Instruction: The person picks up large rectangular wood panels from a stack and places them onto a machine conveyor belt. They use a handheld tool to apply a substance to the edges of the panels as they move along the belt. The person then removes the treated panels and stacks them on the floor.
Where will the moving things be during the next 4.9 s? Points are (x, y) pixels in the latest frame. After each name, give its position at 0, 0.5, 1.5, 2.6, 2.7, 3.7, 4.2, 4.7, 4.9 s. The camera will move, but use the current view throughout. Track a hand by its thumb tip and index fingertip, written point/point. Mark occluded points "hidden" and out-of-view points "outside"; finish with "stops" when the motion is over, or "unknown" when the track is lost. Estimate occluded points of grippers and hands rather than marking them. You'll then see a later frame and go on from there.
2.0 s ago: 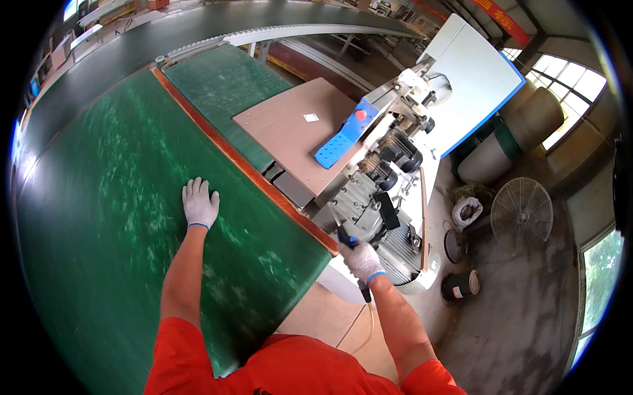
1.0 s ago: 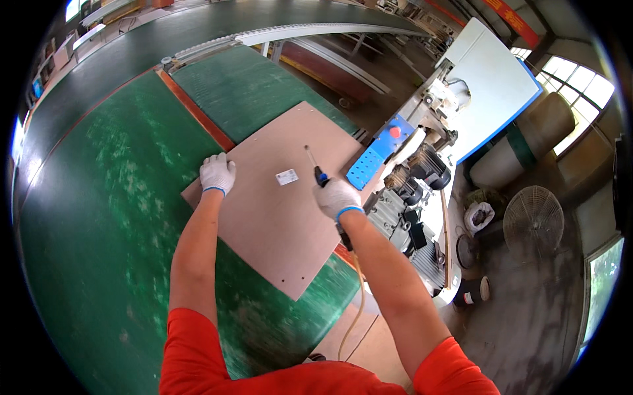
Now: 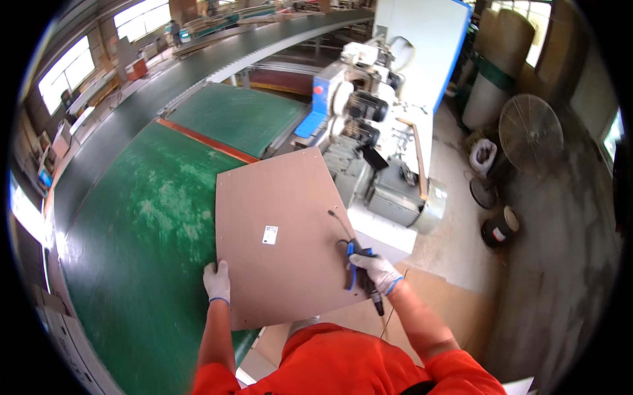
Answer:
blue and black air blow gun: (360, 259) (457, 363) outside outside outside (414, 314) (351, 274) (359, 266) (367, 260)
wide wood panel with white label: (282, 237) (435, 283) outside outside outside outside outside hidden hidden
left hand: (225, 264)/(220, 266) (360, 260)/(360, 261) outside (477, 376)/(490, 372) (477, 374)/(490, 369) (342, 221)/(337, 210) (283, 206)/(275, 197) (248, 208)/(239, 202) (248, 208)/(237, 203)
right hand: (353, 257)/(350, 261) (448, 362)/(444, 368) outside outside outside (411, 323)/(415, 327) (350, 283)/(351, 277) (357, 276)/(359, 277) (363, 267)/(366, 270)

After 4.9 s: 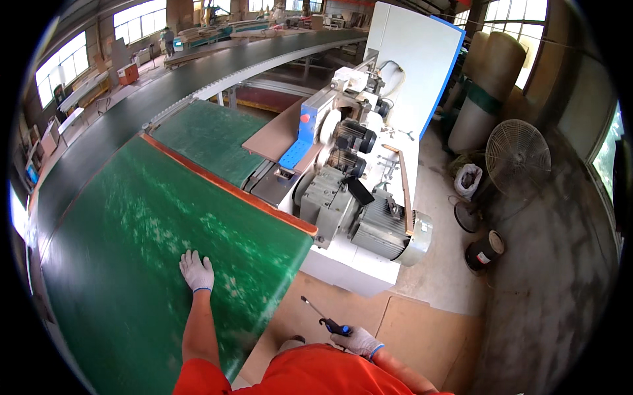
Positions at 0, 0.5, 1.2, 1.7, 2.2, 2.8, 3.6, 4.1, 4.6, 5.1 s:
blue and black air blow gun: (336, 328) (330, 234) (259, 192) (320, 218) (295, 302) (365, 378) outside hidden outside outside
narrow wood panel with red sticker: (278, 136) (278, 136) (234, 169) (233, 189) (243, 228) (296, 345) hidden hidden hidden outside
left hand: (205, 260)/(194, 253) (199, 238)/(187, 231) (209, 197)/(202, 190) (214, 195)/(204, 188) (214, 262)/(198, 251) (231, 318)/(236, 329) unknown
right hand: (331, 337)/(335, 336) (320, 242)/(331, 247) (258, 196)/(269, 201) (310, 230)/(329, 237) (293, 301)/(291, 308) (355, 392)/(350, 389) outside unknown

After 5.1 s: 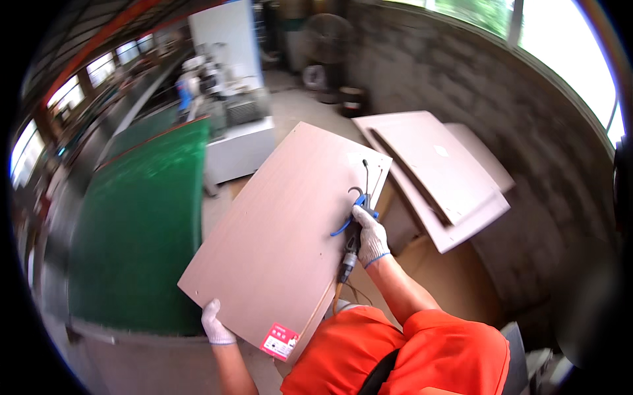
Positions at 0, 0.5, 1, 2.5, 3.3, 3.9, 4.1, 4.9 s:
blue and black air blow gun: (358, 215) (275, 314) (450, 382) (217, 142) (201, 123) (196, 123) (198, 124) (196, 134)
narrow wood panel with red sticker: (287, 237) (272, 237) (395, 241) hidden hidden hidden hidden hidden
left hand: (189, 315)/(195, 299) (160, 281)/(172, 273) (252, 391)/(279, 384) (155, 175)/(148, 176) (146, 157)/(141, 158) (149, 150)/(145, 151) (146, 152)/(141, 152) unknown
right hand: (339, 231)/(336, 233) (280, 313)/(279, 317) (429, 391)/(424, 382) (217, 144)/(223, 145) (199, 127)/(201, 130) (192, 126)/(195, 130) (194, 127)/(196, 131) (193, 136)/(195, 139)

